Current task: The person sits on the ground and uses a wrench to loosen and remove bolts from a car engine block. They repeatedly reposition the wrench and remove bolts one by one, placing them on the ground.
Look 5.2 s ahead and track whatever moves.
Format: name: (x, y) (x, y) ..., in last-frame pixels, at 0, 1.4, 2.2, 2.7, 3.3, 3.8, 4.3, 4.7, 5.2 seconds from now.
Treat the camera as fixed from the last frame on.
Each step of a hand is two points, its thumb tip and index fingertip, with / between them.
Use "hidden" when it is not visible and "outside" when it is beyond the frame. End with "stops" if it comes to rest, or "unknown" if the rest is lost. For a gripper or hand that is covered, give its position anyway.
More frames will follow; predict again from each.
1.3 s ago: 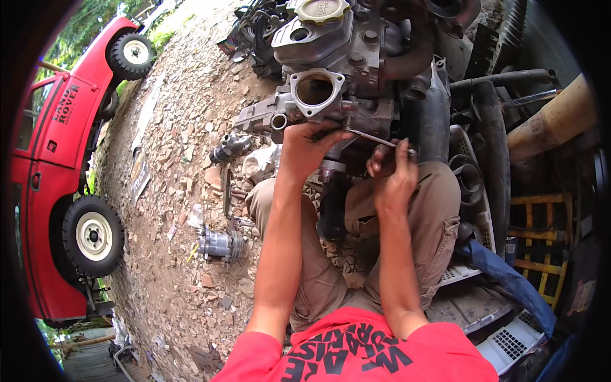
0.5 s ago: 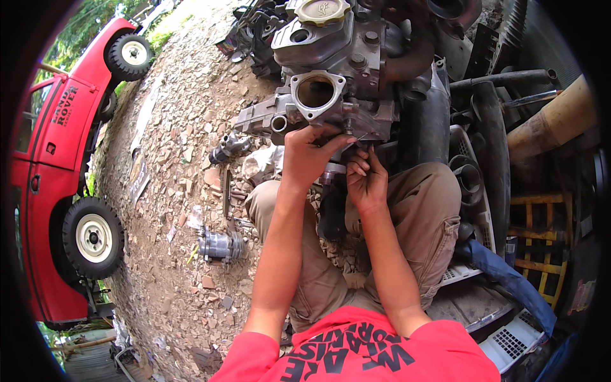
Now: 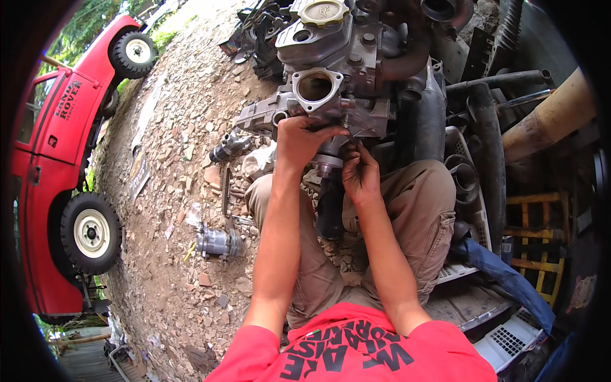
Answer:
silver combination wrench: (355, 142) (359, 145) (380, 136) (378, 141) (355, 143) (370, 145) (362, 145) (358, 142) (380, 142)
left hand: (341, 131)/(331, 123) (345, 134)/(339, 129) (343, 133)/(339, 127) (342, 140)/(335, 134) (341, 137)/(333, 131) (341, 134)/(335, 125) (343, 132)/(333, 127) (341, 133)/(331, 126) (342, 139)/(338, 134)
right hand: (364, 143)/(357, 140) (364, 148)/(360, 143) (402, 138)/(403, 137) (405, 140)/(400, 136) (364, 149)/(360, 142) (376, 149)/(379, 140) (379, 152)/(374, 147) (378, 145)/(371, 139) (408, 142)/(399, 138)

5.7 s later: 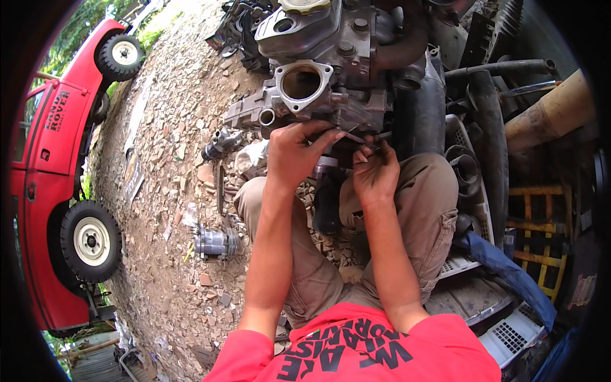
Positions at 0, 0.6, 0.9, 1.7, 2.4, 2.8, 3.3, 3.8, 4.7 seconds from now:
silver combination wrench: (361, 140) (350, 141) (376, 131) (370, 139) (360, 134) (375, 131) (365, 137) (349, 139) (371, 135)
right hand: (386, 142)/(379, 138) (365, 144)/(360, 142) (412, 132)/(399, 136) (419, 134)/(399, 145) (384, 126)/(378, 132) (422, 128)/(399, 140) (409, 130)/(396, 143) (361, 139)/(358, 140) (428, 134)/(407, 142)

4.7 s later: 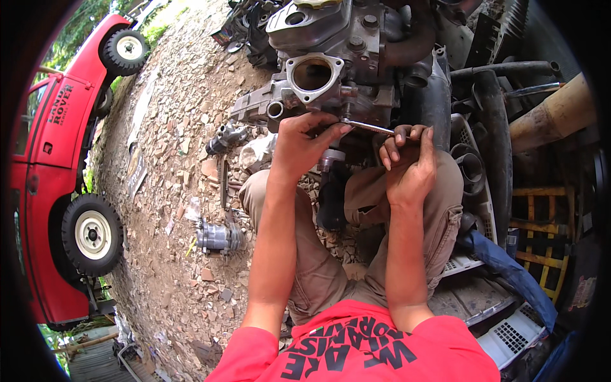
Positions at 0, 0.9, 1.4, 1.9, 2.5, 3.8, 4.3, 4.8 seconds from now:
silver combination wrench: (380, 130) (383, 126) (381, 131) (364, 138) (357, 136) (377, 132) (351, 137) (380, 130)
right hand: (436, 131)/(416, 137) (434, 132)/(418, 127) (431, 131)/(416, 134) (381, 135)/(372, 134) (370, 135)/(352, 134) (403, 132)/(396, 148) (358, 132)/(348, 138) (405, 127)/(396, 147)

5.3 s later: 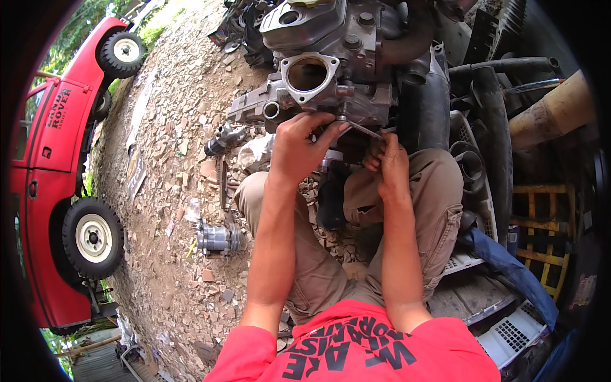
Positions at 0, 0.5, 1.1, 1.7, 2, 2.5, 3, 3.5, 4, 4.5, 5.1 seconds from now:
silver combination wrench: (367, 131) (353, 139) (381, 131) (353, 138) (357, 135) (382, 129) (369, 133) (348, 138) (378, 131) (360, 136) (360, 136)
right hand: (386, 130)/(383, 146) (358, 136)/(358, 150) (406, 128)/(400, 150) (357, 139)/(359, 155) (364, 131)/(364, 146) (408, 123)/(404, 146) (387, 130)/(389, 150) (357, 136)/(347, 146) (402, 125)/(401, 149) (372, 137)/(367, 147) (372, 131)/(365, 138)

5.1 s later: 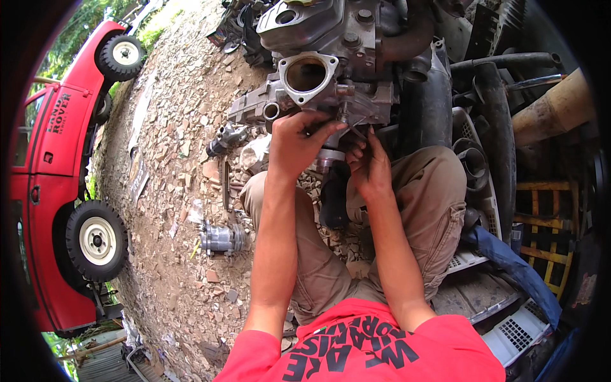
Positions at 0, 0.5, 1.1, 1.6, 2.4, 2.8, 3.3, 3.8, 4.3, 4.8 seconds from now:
silver combination wrench: (360, 135) (354, 136) (381, 126) (381, 116) (359, 134) (382, 128) (360, 132) (364, 128) (377, 120) (360, 132)
right hand: (373, 130)/(366, 137) (367, 134)/(356, 140) (409, 125)/(399, 141) (385, 112)/(383, 115) (374, 132)/(368, 132) (394, 127)/(385, 126) (379, 133)/(369, 132) (383, 129)/(374, 128) (384, 117)/(388, 119) (376, 135)/(369, 134)

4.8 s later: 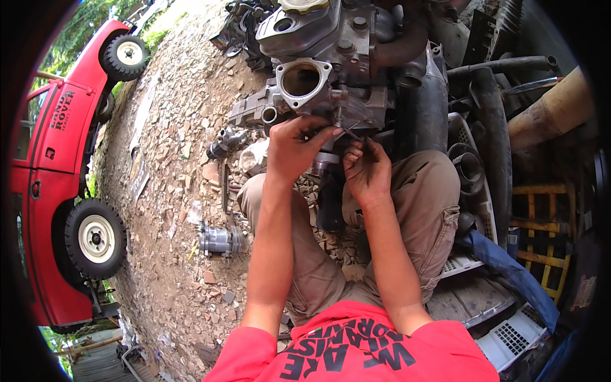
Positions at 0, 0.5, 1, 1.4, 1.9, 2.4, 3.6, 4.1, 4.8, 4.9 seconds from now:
silver combination wrench: (354, 137) (374, 133) (369, 132) (361, 137) (376, 135) (354, 137) (392, 139) (376, 147) (380, 152) (373, 155)
steel engine bolt: (338, 117) (339, 115) (338, 118) (342, 117) (336, 119) (340, 117) (336, 111) (342, 117) (333, 136) (330, 144)
left hand: (335, 131)/(326, 125) (334, 130)/(327, 121) (336, 133)/(328, 126) (338, 131)/(328, 125) (337, 134)/(328, 125) (337, 129)/(328, 121) (339, 116)/(344, 121) (341, 122)/(343, 129) (334, 155)/(331, 151) (330, 162)/(327, 157)
right hand: (370, 139)/(363, 138) (387, 133)/(387, 134) (394, 131)/(384, 134) (375, 137)/(368, 137) (396, 135)/(392, 136) (370, 140)/(362, 140) (420, 123)/(408, 123) (387, 120)/(381, 127) (366, 143)/(362, 137) (355, 153)/(353, 139)

